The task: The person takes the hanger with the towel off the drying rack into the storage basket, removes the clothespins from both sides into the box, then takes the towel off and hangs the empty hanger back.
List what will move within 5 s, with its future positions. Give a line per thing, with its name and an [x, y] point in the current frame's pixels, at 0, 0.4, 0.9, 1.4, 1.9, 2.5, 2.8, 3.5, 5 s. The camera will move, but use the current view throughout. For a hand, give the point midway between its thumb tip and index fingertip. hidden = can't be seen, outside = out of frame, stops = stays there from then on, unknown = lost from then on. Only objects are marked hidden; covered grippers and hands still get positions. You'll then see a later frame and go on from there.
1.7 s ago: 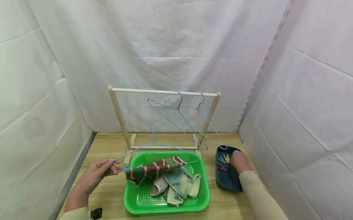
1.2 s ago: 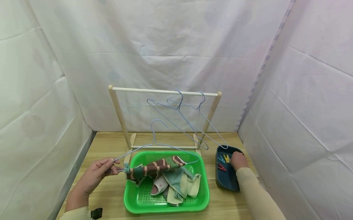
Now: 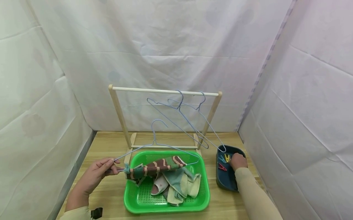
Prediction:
brown and green striped towel: [155, 168] [156, 168] [156, 167] [155, 168] [173, 163] [166, 164] [165, 164] [165, 163] [139, 172]
teal clothespin: [127, 168] [127, 168] [128, 166] [129, 167] [130, 167] [130, 165] hidden hidden [144, 161]

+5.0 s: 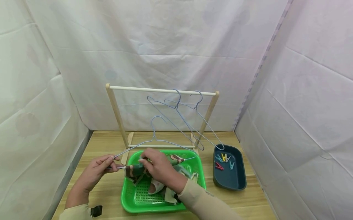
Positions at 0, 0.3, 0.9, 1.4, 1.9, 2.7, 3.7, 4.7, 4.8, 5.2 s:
brown and green striped towel: [137, 171] [142, 170] [151, 169] [153, 167] stops
teal clothespin: [142, 161] [148, 158] [160, 157] [173, 157] [185, 156] [219, 156] hidden hidden hidden hidden
right hand: [138, 163] [146, 161] [159, 158] [172, 158] [185, 159] [220, 157] [228, 165] [227, 166] [226, 165] [209, 172]

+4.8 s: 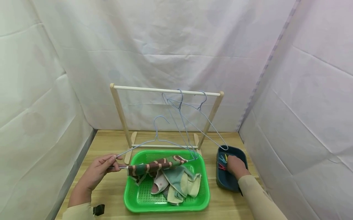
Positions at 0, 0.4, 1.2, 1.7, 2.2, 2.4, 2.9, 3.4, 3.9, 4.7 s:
brown and green striped towel: [156, 166] [156, 166] [152, 167] [151, 167] [150, 167] [150, 167] [148, 166] [148, 166] [148, 167] [151, 167]
right hand: [229, 167] [212, 173] [156, 168] [153, 168] [153, 169] [152, 169] [151, 166] [150, 165] [152, 163] [154, 159]

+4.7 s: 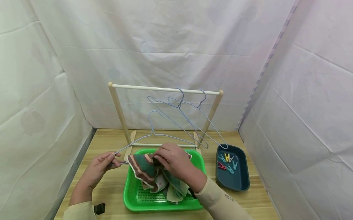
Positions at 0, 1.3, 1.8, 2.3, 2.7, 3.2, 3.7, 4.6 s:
light blue wire hanger: [153, 133] [150, 130] [149, 130] [147, 129] [148, 128] [148, 128] [146, 126] [125, 108]
brown and green striped towel: [151, 166] [153, 163] [150, 165] [147, 171] [149, 169] [150, 169] [151, 172] [150, 175]
left hand: [116, 157] [115, 155] [114, 157] [113, 156] [112, 158] [112, 158] [110, 156] [87, 144]
right hand: [153, 158] [153, 148] [152, 152] [150, 167] [149, 179] [150, 185] [152, 190] [152, 190]

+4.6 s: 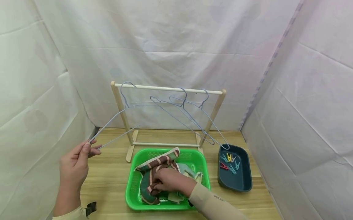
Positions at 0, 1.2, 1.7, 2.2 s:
light blue wire hanger: [127, 107] [134, 97] [137, 103] [141, 104]
left hand: [90, 143] [106, 132] [111, 138] [116, 141]
right hand: [154, 189] [156, 184] [157, 183] [162, 182]

